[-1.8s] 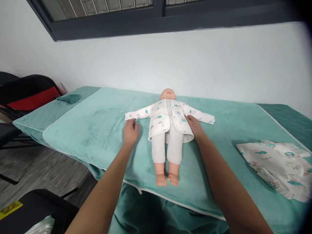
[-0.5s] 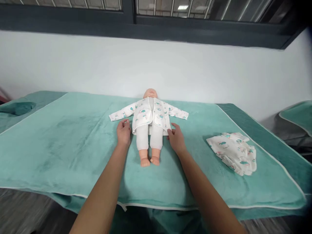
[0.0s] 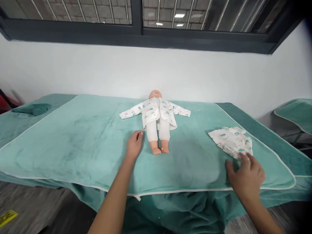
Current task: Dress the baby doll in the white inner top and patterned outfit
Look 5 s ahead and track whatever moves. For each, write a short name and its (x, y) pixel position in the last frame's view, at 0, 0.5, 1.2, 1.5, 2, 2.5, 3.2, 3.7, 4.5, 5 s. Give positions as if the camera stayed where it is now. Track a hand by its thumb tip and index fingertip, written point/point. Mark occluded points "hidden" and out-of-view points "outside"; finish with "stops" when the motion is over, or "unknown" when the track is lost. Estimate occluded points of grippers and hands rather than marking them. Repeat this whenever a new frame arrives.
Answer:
patterned baby pants: (233, 141) (183, 153) (138, 152) (140, 157) (139, 154) (144, 153) (143, 160) (151, 164) (162, 164) (169, 157)
left hand: (142, 133)/(144, 133) (161, 162)/(156, 145) (136, 139)/(135, 130) (133, 129)/(133, 123) (120, 122)/(124, 118) (123, 120)/(125, 114) (143, 137)/(143, 133) (152, 148)/(152, 135) (159, 146)/(159, 144) (169, 143)/(168, 145)
right hand: (227, 160)/(236, 150) (178, 137)/(176, 138) (147, 143)/(137, 117) (147, 134)/(145, 131) (154, 130)/(166, 132) (147, 131)/(156, 133) (151, 171)/(156, 157) (150, 144)/(154, 144) (168, 149)/(166, 145) (174, 144)/(171, 141)

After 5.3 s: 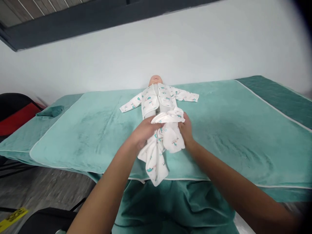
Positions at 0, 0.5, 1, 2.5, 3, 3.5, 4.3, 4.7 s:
patterned baby pants: (162, 141) (156, 131) (150, 137) (151, 137) (154, 139) (159, 145) (166, 148) (166, 149)
left hand: (166, 124)/(166, 120) (157, 116)/(156, 113) (142, 120)/(143, 122) (141, 121)/(144, 121) (149, 131)/(150, 128) (146, 142)/(150, 141) (155, 147)/(159, 146) (153, 149)/(154, 149)
right hand: (175, 119)/(175, 116) (173, 116)/(173, 112) (141, 124)/(149, 123) (149, 134)/(145, 127) (151, 128)/(148, 130) (160, 136)/(162, 134) (159, 138)/(158, 136) (159, 138)/(157, 136)

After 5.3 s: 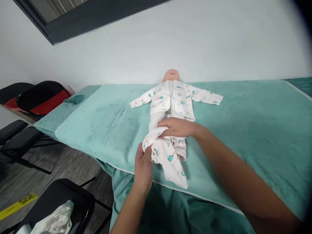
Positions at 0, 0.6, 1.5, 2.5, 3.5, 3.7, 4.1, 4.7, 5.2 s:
patterned baby pants: (167, 150) (160, 138) (164, 137) (163, 135) (163, 135) (163, 137) (163, 135) (163, 136) (163, 139)
left hand: (153, 145)/(154, 145) (148, 120)/(148, 122) (153, 133)/(149, 145) (150, 135)/(150, 146) (149, 130)/(146, 130) (146, 126)/(146, 128) (142, 128)/(143, 133) (153, 143)/(154, 147) (159, 154)/(152, 143)
right hand: (159, 136)/(164, 135) (159, 129)/(164, 127) (162, 119)/(167, 120) (162, 125)/(159, 124) (156, 132)/(156, 117) (157, 133)/(155, 121) (160, 123)/(157, 119) (160, 124)/(157, 119) (159, 136)/(152, 121)

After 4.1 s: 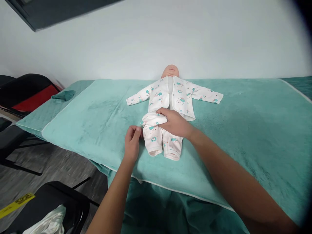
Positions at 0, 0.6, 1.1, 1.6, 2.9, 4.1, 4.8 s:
patterned baby pants: (161, 135) (161, 135) (161, 139) (161, 136) (164, 134) (166, 128) (166, 128)
left hand: (139, 128)/(140, 134) (151, 145)/(152, 149) (157, 155)/(150, 144) (146, 142)/(144, 140) (136, 104)/(133, 104) (154, 109)/(149, 111) (154, 104)/(152, 104)
right hand: (158, 123)/(155, 119) (158, 123)/(155, 118) (157, 137)/(150, 121) (155, 128)/(152, 117) (222, 98)/(226, 106) (184, 104)/(186, 105) (179, 97)/(182, 101)

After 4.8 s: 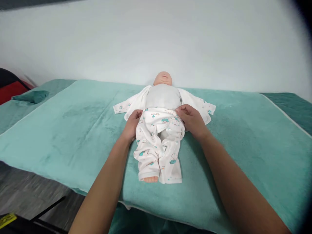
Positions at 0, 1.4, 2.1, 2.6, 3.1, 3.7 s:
patterned baby pants: (159, 142) (158, 138) (165, 137) (158, 140) (158, 141) (157, 142)
left hand: (147, 116)/(144, 115) (138, 106)/(137, 113) (145, 114)/(146, 109) (142, 112)/(143, 109) (139, 106)/(142, 106) (150, 100)/(145, 100)
right hand: (176, 110)/(178, 114) (172, 111)/(177, 115) (174, 110)/(183, 112) (172, 110)/(176, 107) (178, 106)/(178, 104) (171, 102)/(173, 103)

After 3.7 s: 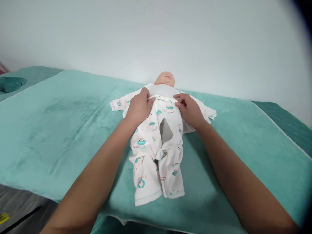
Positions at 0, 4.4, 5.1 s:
patterned baby pants: (157, 145) (159, 136) (158, 141)
left hand: (154, 100)/(150, 99) (147, 97)/(151, 96) (132, 137)/(135, 129)
right hand: (177, 103)/(179, 104) (177, 105)/(178, 103) (176, 164)/(176, 149)

